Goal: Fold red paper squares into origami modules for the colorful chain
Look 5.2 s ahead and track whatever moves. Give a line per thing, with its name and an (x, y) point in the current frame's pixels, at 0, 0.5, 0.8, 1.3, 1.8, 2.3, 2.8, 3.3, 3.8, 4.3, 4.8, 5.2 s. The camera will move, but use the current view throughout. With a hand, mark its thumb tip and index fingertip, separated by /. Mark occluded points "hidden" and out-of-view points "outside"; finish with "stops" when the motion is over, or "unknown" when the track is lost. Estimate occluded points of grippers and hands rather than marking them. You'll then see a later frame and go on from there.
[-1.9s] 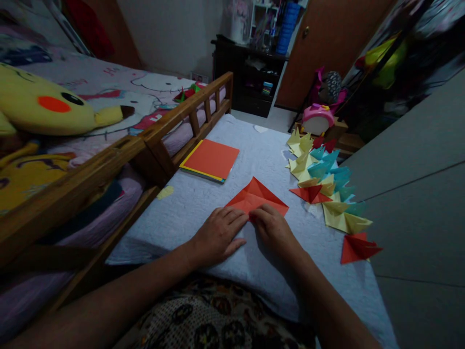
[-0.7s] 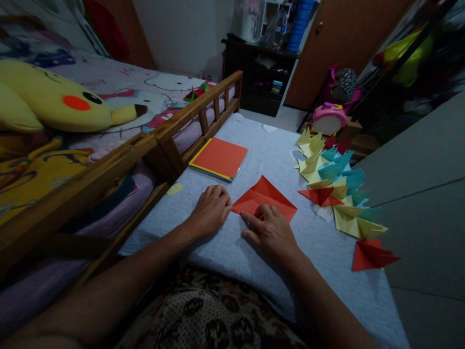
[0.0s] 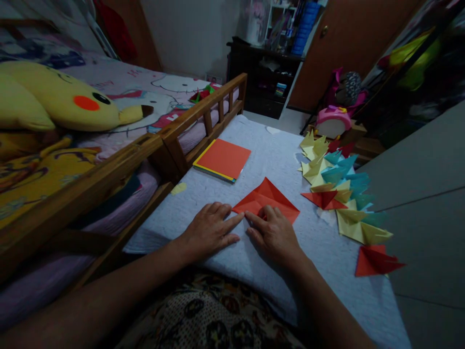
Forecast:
left hand: (236, 237)/(243, 216) (232, 235)/(235, 212) (226, 229)/(225, 209) (239, 240)/(243, 218) (237, 238)/(241, 218) (252, 225)/(264, 205) (246, 218)/(256, 220) (236, 210)/(245, 212) (233, 201)/(240, 204) (233, 202)/(236, 207) (232, 200)/(236, 205) (233, 196)/(239, 200)
right hand: (249, 228)/(245, 214) (249, 228)/(245, 214) (250, 228)/(245, 214) (249, 238)/(250, 216) (284, 252)/(282, 233) (296, 211)/(294, 198) (297, 211)/(300, 210) (290, 225)/(282, 203) (291, 220)/(280, 212) (285, 222)/(279, 208) (286, 222)/(278, 211) (291, 219)/(280, 211)

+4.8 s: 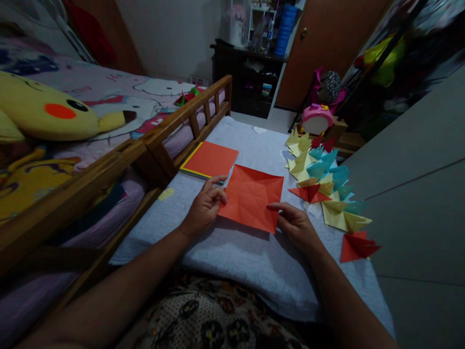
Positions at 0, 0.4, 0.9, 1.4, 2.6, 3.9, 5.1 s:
left hand: (220, 201)/(224, 205) (221, 197)/(228, 200) (228, 201)/(231, 196) (225, 202)/(231, 193) (231, 200)/(235, 189) (228, 211)/(229, 214) (220, 205)/(224, 206)
right hand: (274, 218)/(267, 208) (278, 215)/(267, 208) (277, 214)/(269, 210) (277, 214)/(270, 211) (265, 226)/(254, 214) (261, 228)/(255, 228) (262, 221)/(254, 217)

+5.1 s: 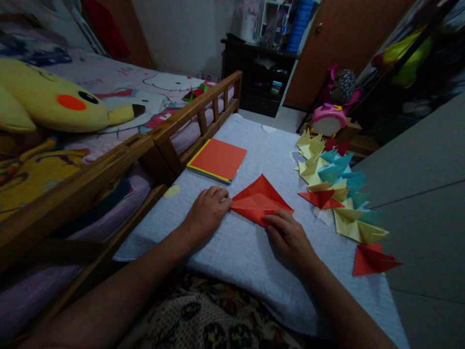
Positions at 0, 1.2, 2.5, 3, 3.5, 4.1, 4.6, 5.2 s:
left hand: (226, 206)/(230, 206) (236, 210)/(235, 211) (244, 220)/(254, 215) (251, 247)/(257, 219) (252, 249)/(257, 219) (253, 247)/(257, 219) (253, 248)/(257, 219) (251, 248)/(252, 217)

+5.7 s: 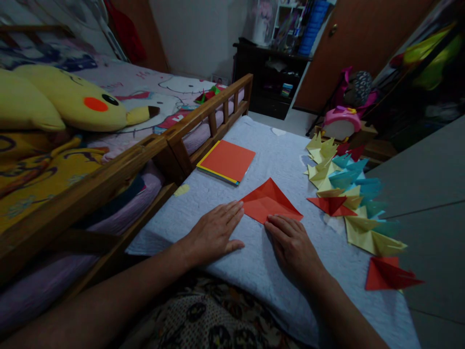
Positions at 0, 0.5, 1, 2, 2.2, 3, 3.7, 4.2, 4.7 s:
creased red origami paper: (270, 202) (268, 202) (270, 202) (270, 203) (269, 203) (269, 208) (269, 206) (273, 193) (274, 190)
left hand: (242, 243)/(243, 213) (236, 227)/(233, 203) (241, 229)/(239, 207) (248, 243)/(244, 217) (248, 239)/(248, 216) (244, 237)/(244, 215) (257, 224)/(264, 201) (253, 201)/(258, 179) (259, 211)/(252, 174)
right hand: (272, 235)/(262, 224) (273, 236)/(262, 225) (274, 236)/(262, 225) (252, 246)/(253, 219) (248, 244)/(250, 217) (292, 256)/(287, 244) (291, 226)/(282, 216) (299, 217)/(298, 214) (294, 217)/(295, 200)

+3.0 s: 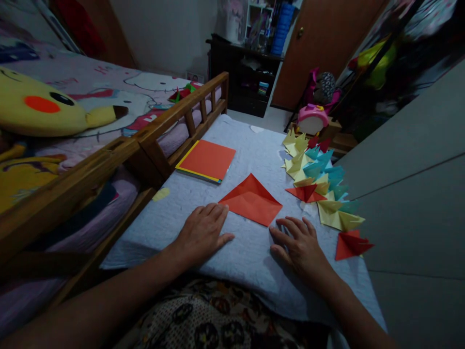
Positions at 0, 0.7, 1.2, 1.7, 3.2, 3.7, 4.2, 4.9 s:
creased red origami paper: (251, 202) (251, 200) (254, 187) (254, 185) (258, 193) (257, 197) (256, 216) (262, 214)
left hand: (230, 232)/(229, 212) (241, 218)/(246, 196) (235, 197)/(239, 175) (242, 206)/(233, 171) (228, 183)/(241, 184) (238, 197)/(229, 166) (236, 197)/(241, 184) (244, 216)/(256, 207)
right hand: (275, 243)/(270, 233) (272, 216)/(264, 208) (278, 206)/(277, 204) (273, 207)/(273, 192) (280, 205)/(279, 194) (276, 207)/(272, 195) (277, 212)/(275, 209) (277, 210)/(272, 202)

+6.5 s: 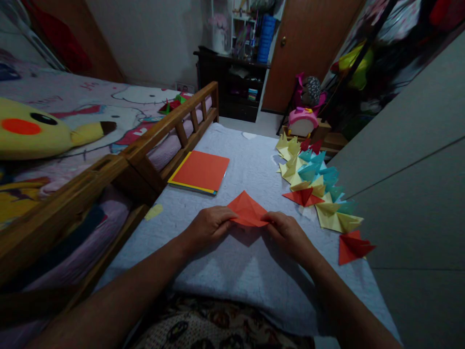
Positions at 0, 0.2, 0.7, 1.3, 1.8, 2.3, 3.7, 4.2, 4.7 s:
left hand: (232, 222)/(242, 222) (231, 217)/(238, 212) (225, 219)/(234, 215) (235, 216)/(234, 213) (249, 240)/(250, 214) (249, 239)/(250, 214) (248, 237)/(248, 213) stops
right hand: (267, 225)/(258, 225) (265, 217)/(262, 221) (262, 210)/(260, 214) (261, 212)/(257, 211) stops

